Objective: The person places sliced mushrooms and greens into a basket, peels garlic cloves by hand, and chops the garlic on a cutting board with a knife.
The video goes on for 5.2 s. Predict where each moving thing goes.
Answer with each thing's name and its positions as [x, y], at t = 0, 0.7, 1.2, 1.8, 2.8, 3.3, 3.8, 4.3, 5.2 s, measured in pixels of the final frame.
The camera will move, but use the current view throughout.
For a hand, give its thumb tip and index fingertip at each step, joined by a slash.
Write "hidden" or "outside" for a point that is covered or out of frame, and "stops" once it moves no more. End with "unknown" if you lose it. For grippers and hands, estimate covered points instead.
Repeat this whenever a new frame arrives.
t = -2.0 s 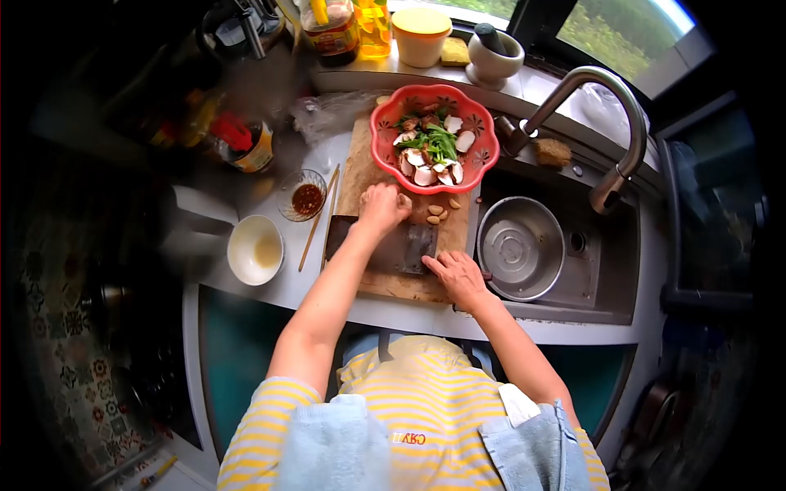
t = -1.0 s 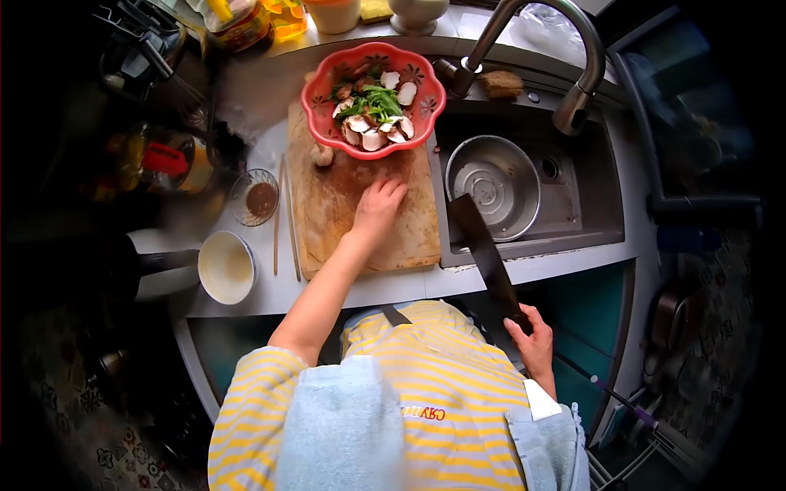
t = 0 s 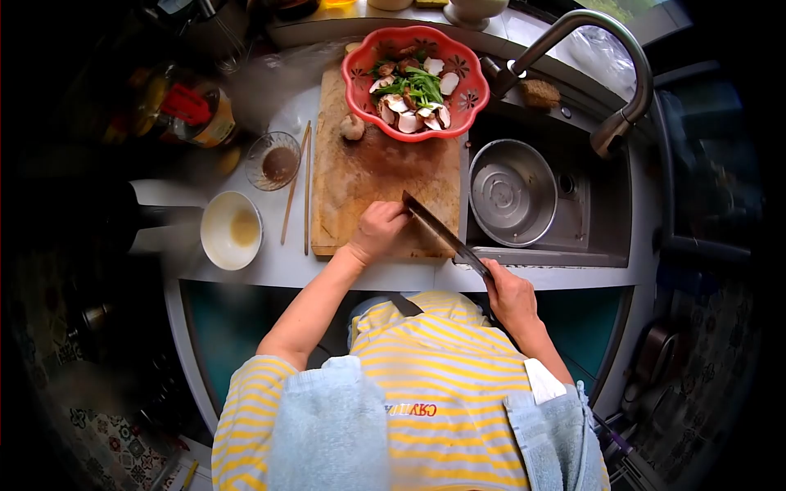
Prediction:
left hand: [401, 223]/[405, 217] [402, 220]/[405, 215] [402, 219]/[406, 215] [400, 217]/[401, 206] [402, 226]/[410, 219] [400, 225]/[406, 219] [398, 225]/[406, 218] [396, 223]/[405, 218] [377, 219]/[381, 211]
right hand: [489, 277]/[485, 262] [476, 274]/[475, 261] [473, 277]/[476, 265] [473, 277]/[476, 265] [496, 286]/[493, 274] [490, 284]/[486, 272] [482, 285]/[480, 272] [480, 278]/[480, 268] [480, 279]/[482, 268]

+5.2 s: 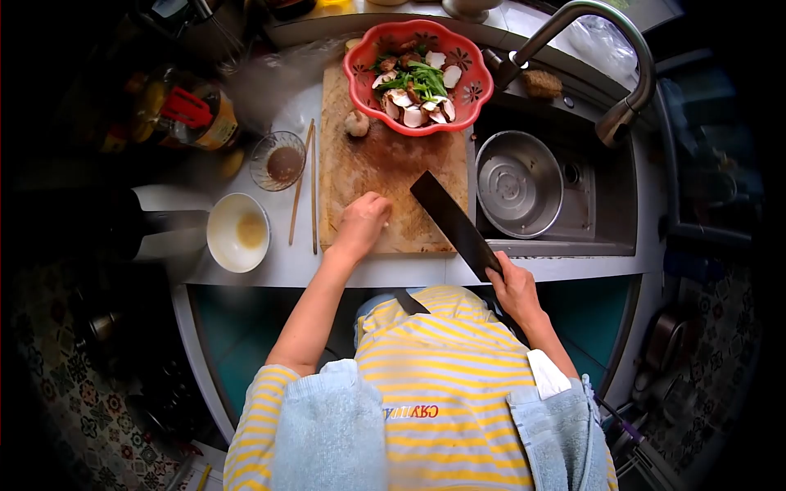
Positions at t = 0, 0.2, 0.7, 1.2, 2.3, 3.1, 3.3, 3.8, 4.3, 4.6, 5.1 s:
steel cleaver with dark red handle: [456, 225] [454, 225] [447, 227] [447, 223] [453, 235] [448, 234] [441, 225] [471, 247] [500, 260] [487, 230] [412, 179]
left hand: [386, 215]/[390, 206] [416, 216]/[424, 212] [410, 225]/[417, 219] [408, 222]/[414, 218] [404, 224]/[413, 218] [401, 225]/[410, 221] [404, 224]/[410, 217] [440, 232]/[451, 224] [411, 203]/[413, 199] [360, 202]/[357, 199] [358, 236]/[355, 223]
right hand: [491, 271]/[493, 261] [491, 271]/[491, 261] [489, 269]/[488, 258] [486, 268]/[486, 257] [495, 278]/[495, 268] [488, 276]/[489, 267] [475, 267]/[477, 255] [524, 265]/[503, 252] [552, 294]/[541, 279] [525, 288]/[524, 274] [463, 195]/[454, 191]

